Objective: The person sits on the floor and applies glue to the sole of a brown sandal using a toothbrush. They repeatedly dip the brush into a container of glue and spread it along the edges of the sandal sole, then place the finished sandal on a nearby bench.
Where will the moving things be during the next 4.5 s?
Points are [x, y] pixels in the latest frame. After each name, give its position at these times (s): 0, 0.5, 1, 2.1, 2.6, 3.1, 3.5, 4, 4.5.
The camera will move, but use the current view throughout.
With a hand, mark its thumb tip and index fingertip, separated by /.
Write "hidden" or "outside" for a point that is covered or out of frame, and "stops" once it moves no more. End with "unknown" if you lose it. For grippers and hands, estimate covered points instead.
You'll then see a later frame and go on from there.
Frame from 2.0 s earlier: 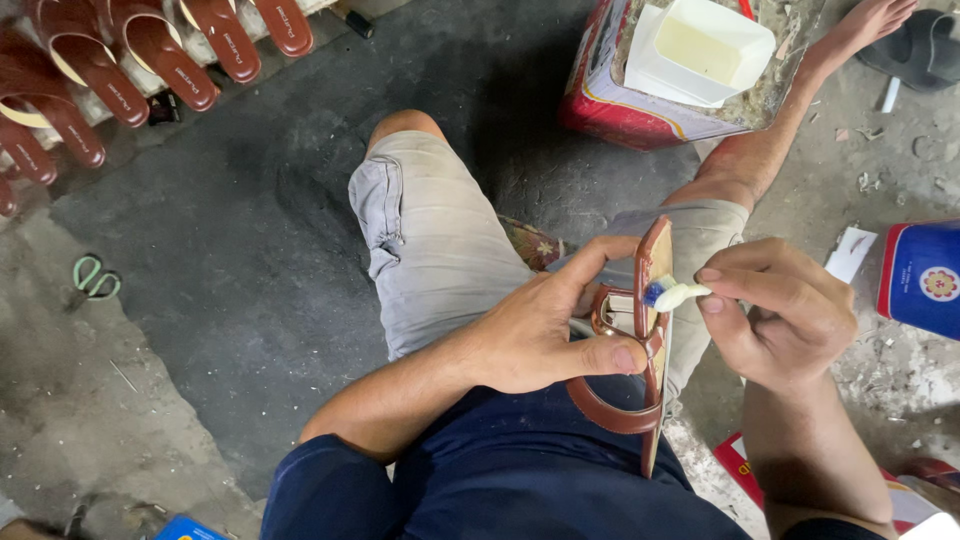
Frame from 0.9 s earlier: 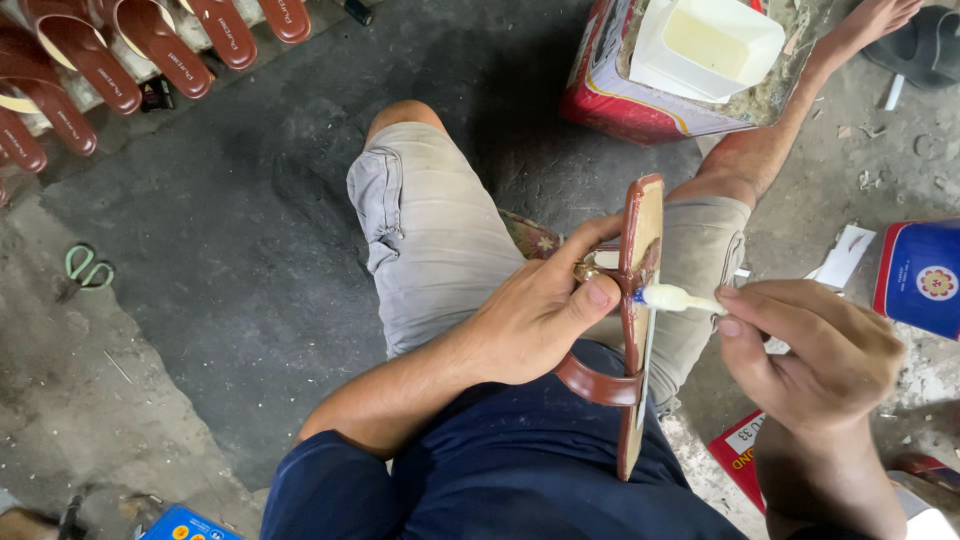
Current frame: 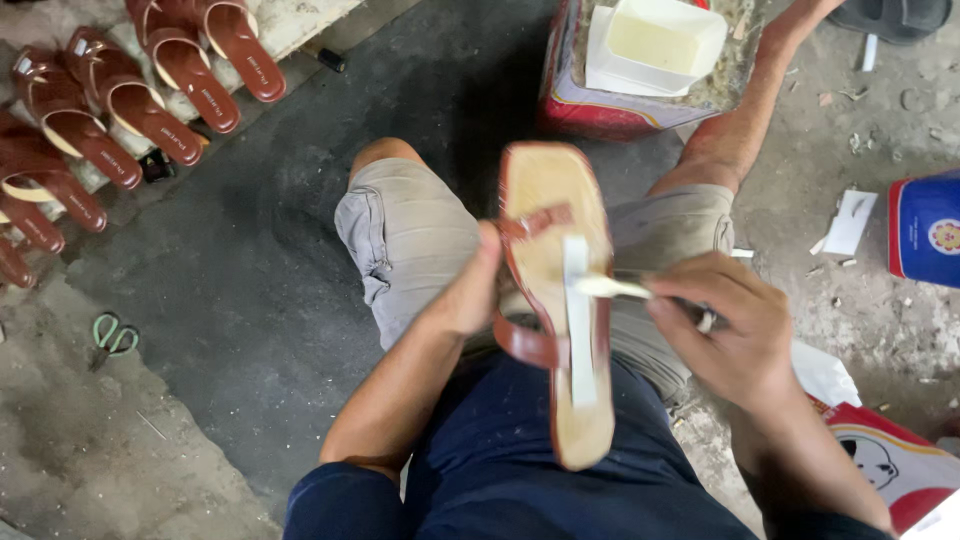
white and blue toothbrush: [638, 291] [662, 253] [720, 77] [657, 180] [638, 225] [629, 249] [637, 271] [620, 275] [615, 295]
brown sandal with tan sole: [559, 300] [577, 159] [508, 197] [586, 234] [579, 214] [570, 189] [566, 178] [530, 167] [527, 169]
left hand: [479, 233]/[578, 223] [499, 226]/[556, 186] [472, 203]/[519, 197] [545, 248]/[595, 265] [538, 242]/[590, 256] [526, 238]/[575, 285] [523, 233]/[576, 189] [504, 240]/[528, 163] [486, 228]/[521, 153]
right hand: [658, 297]/[662, 279] [598, 284]/[593, 255] [723, 83]/[722, 71] [672, 195]/[682, 180] [652, 226]/[662, 219] [642, 248]/[651, 240] [644, 266]/[654, 261] [636, 280]/[641, 268] [627, 292]/[633, 286]

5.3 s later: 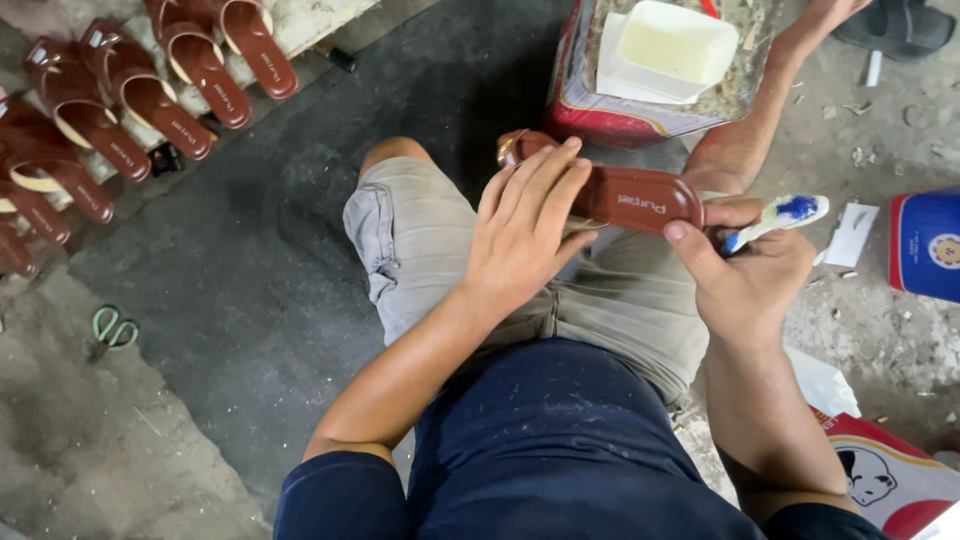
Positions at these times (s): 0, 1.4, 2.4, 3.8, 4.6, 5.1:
white and blue toothbrush: [762, 225] [613, 268] [658, 261] [673, 232] [634, 299] [732, 230]
brown sandal with tan sole: [603, 191] [573, 199] [600, 236] [613, 256] [598, 240] [576, 172]
left hand: [586, 237]/[580, 165] [571, 251]/[552, 254] [601, 301]/[583, 222] [577, 270]/[581, 167] [547, 216]/[562, 142] [497, 154]/[526, 99]
right hand: [677, 226]/[699, 223] [627, 284]/[624, 266] [670, 275]/[673, 258] [685, 234]/[693, 229] [650, 291]/[660, 288] [743, 249]/[708, 239]

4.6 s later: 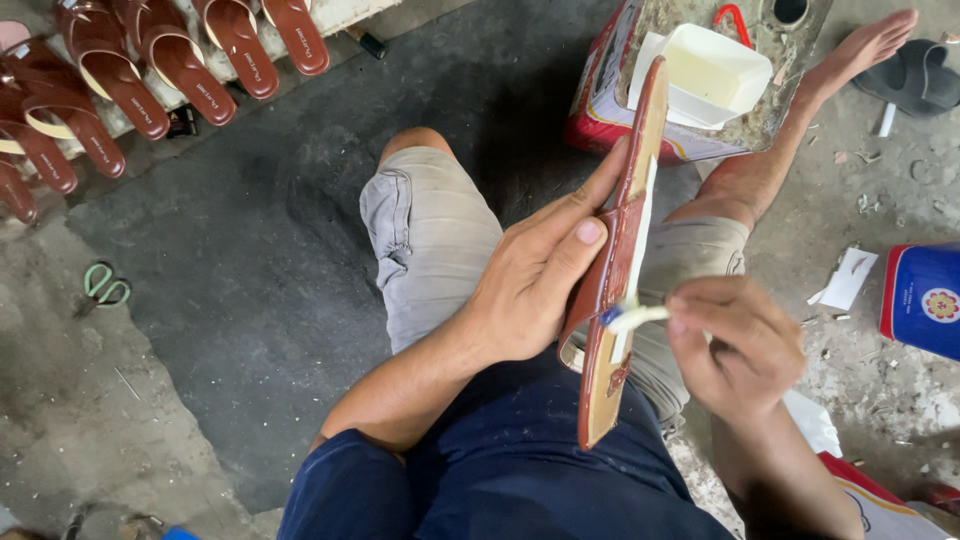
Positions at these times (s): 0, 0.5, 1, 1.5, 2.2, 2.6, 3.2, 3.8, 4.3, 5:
white and blue toothbrush: [660, 314] [757, 255] [752, 159] [747, 75] [861, 205] [852, 203] [832, 165] [785, 107] [685, 174] [728, 171]
brown sandal with tan sole: [621, 255] [607, 187] [667, 255] [644, 181] outside outside outside outside outside hidden
brown sandal with tan sole: [294, 27] [294, 27] [294, 27] [294, 27] [294, 27] [294, 27] outside outside [542, 133] [609, 221]
left hand: [597, 224]/[614, 155] [545, 160]/[571, 111] [619, 266]/[614, 210] [612, 160]/[618, 145] outside outside [346, 44]/[310, 18] outside [421, 171]/[422, 104] [518, 259]/[535, 179]
right hand: [676, 307]/[688, 305] [768, 275]/[732, 262] [698, 206]/[669, 200] [697, 149]/[705, 130] [788, 186]/[807, 200] [784, 187]/[805, 197] [777, 159]/[791, 173] [714, 102]/[735, 112] [612, 244]/[649, 225] [717, 197]/[754, 177]

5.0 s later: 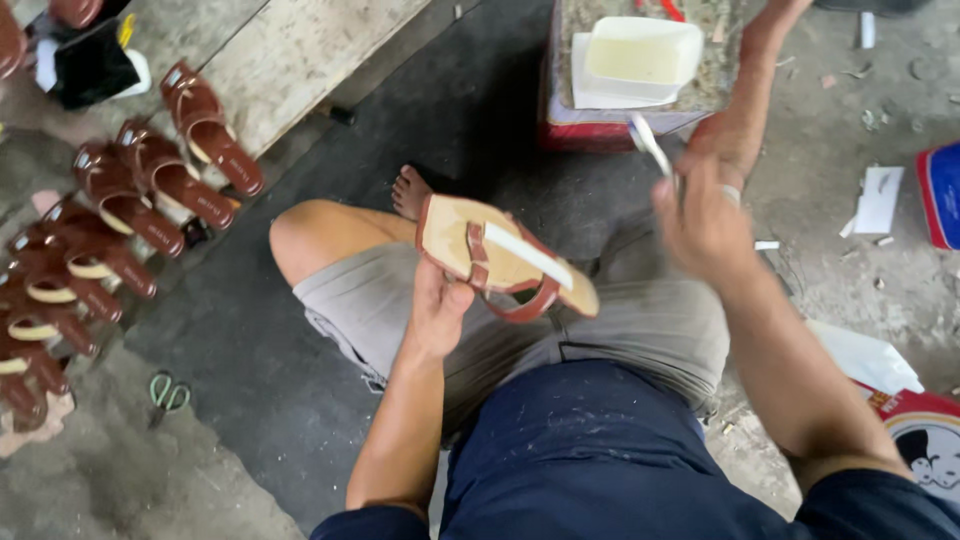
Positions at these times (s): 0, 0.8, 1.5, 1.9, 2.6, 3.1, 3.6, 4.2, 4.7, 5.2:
white and blue toothbrush: [660, 158] [716, 132] [614, 244] [614, 250] [618, 313] [620, 301] [633, 311] [634, 286] [636, 292] [638, 299]
brown sandal with tan sole: [502, 258] [461, 242] [560, 251] [569, 254] [530, 250] [558, 295] [546, 299] [527, 358] [467, 382] [446, 384]
left hand: [461, 298]/[475, 218] [530, 318]/[448, 222] [586, 345]/[541, 299] [591, 351]/[549, 318] [590, 324]/[534, 261] [598, 364]/[553, 256] [596, 369]/[547, 249] [554, 356]/[578, 255] [516, 312]/[559, 240] [505, 303]/[550, 234]
right hand: [657, 184]/[687, 157] [727, 154]/[739, 139] [634, 251]/[636, 241] [637, 260]/[638, 245] [631, 315]/[638, 303] [633, 299]/[642, 291] [642, 305]/[649, 292] [649, 279]/[661, 266] [649, 272]/[662, 266] [667, 288]/[677, 278]

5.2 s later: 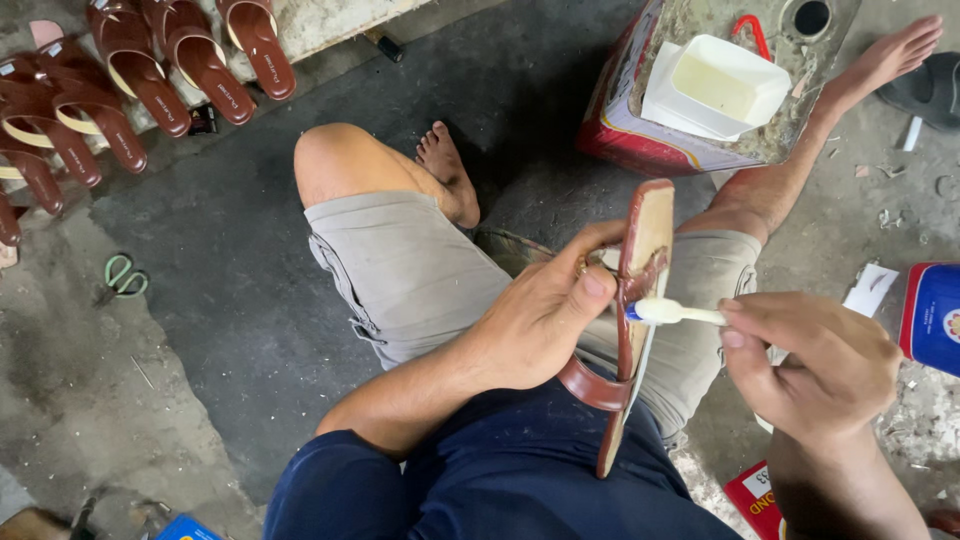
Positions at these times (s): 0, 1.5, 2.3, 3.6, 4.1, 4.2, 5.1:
white and blue toothbrush: [696, 314] [700, 273] hidden [661, 276] [651, 305] [653, 299] [663, 300]
brown sandal with tan sole: [634, 327] [583, 163] [560, 210] [626, 207] [608, 190] [609, 191] [617, 192]
left hand: [601, 275]/[632, 224] [532, 221]/[609, 172] [527, 203]/[581, 209] [589, 243]/[623, 197] [575, 230]/[599, 177] [573, 234]/[598, 175] [579, 233]/[607, 175]
right hand: [729, 311]/[746, 304] [623, 302]/[616, 275] [797, 101]/[796, 89] [678, 280]/[688, 273] [673, 308]/[677, 299] [681, 309]/[685, 300] [681, 308]/[690, 302]

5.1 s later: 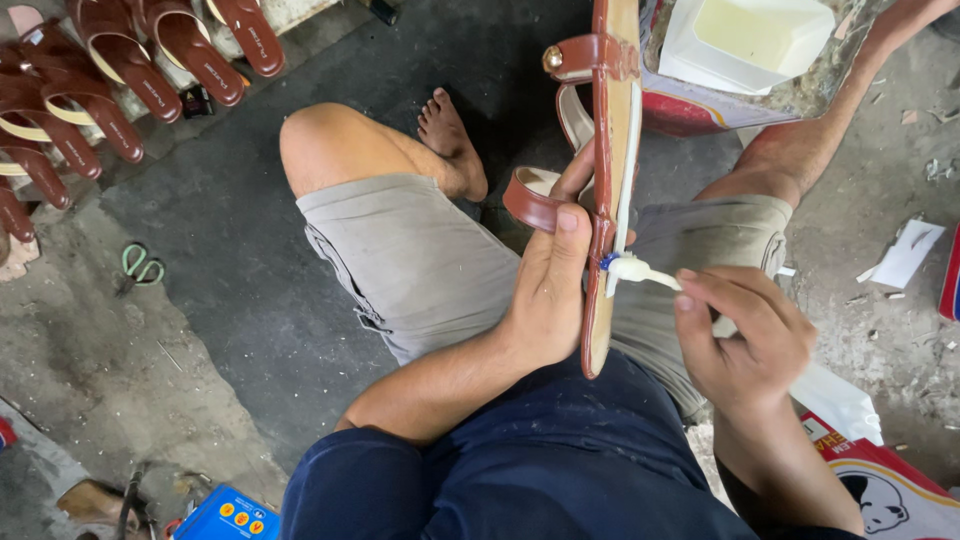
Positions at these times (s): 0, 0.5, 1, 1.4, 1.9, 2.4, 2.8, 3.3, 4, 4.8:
white and blue toothbrush: [665, 279] [695, 354] [810, 221] [783, 49] [798, 142] [661, 267] [663, 293] [714, 200] [697, 223] [693, 246]
brown sandal with tan sole: [609, 165] [581, 145] [637, 176] [575, 176] [580, 172] [629, 181] [629, 191] [659, 246] [615, 258] [614, 272]
left hand: [567, 213]/[599, 146] [542, 148]/[606, 126] [618, 225]/[604, 154] [602, 225]/[551, 156] [582, 225]/[545, 183] [607, 236]/[600, 227] [618, 231]/[611, 189] [627, 302]/[649, 211] [600, 257]/[628, 165] [606, 258]/[642, 172]
right hand: [684, 287]/[694, 281] [623, 327]/[667, 299] [705, 214]/[735, 219] [787, 58]/[785, 40] [808, 165]/[819, 146] [676, 284]/[678, 263] [675, 301]/[686, 289] [722, 225]/[736, 208] [711, 226]/[725, 222] [708, 244]/[723, 242]

